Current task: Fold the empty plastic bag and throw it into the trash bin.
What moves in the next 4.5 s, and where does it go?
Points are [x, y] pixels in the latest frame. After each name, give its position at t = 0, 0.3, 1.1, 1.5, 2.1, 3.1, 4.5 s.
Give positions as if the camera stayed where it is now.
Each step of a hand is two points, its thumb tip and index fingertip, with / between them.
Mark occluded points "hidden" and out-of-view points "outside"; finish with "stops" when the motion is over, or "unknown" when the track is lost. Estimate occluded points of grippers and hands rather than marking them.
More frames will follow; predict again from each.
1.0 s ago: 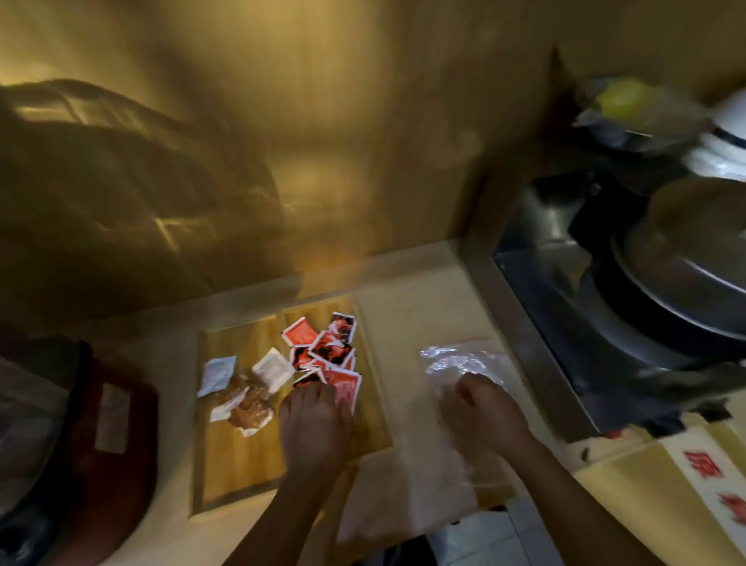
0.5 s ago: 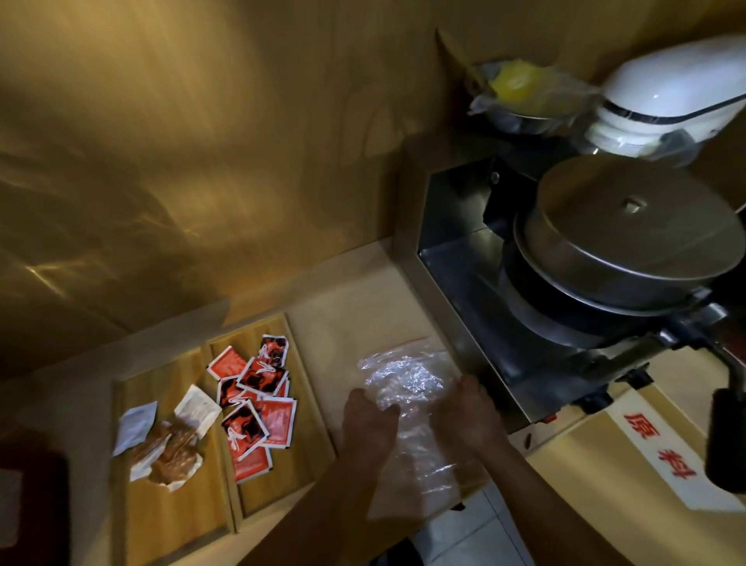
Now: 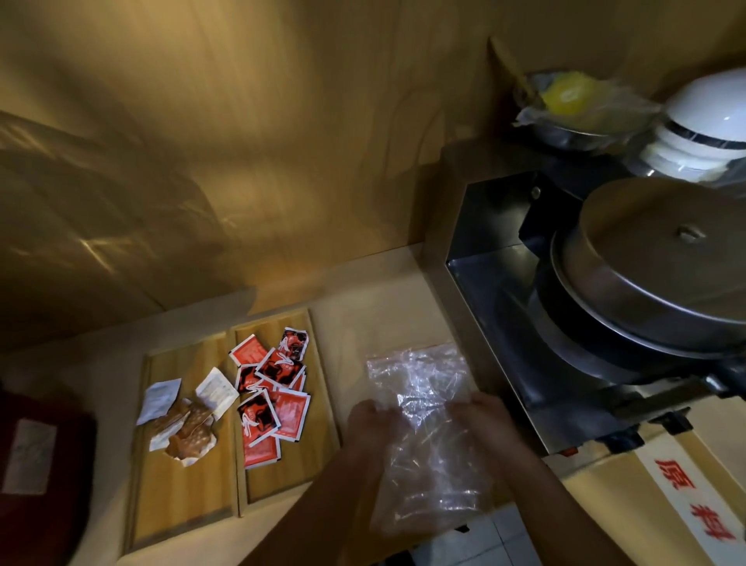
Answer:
clear plastic zip bag: [427, 434] [404, 397] [311, 392] [290, 396] [294, 418] [259, 403] outside
left hand: [400, 414]/[402, 415] [372, 379]/[372, 370] [266, 372]/[266, 375] [225, 386]/[235, 379] [221, 395]/[231, 376] [222, 422]/[224, 400] outside
right hand: [445, 408]/[444, 414] [425, 372]/[437, 378] [344, 356]/[342, 359] [328, 378]/[324, 358] [329, 367]/[316, 342] [288, 410]/[282, 330] outside

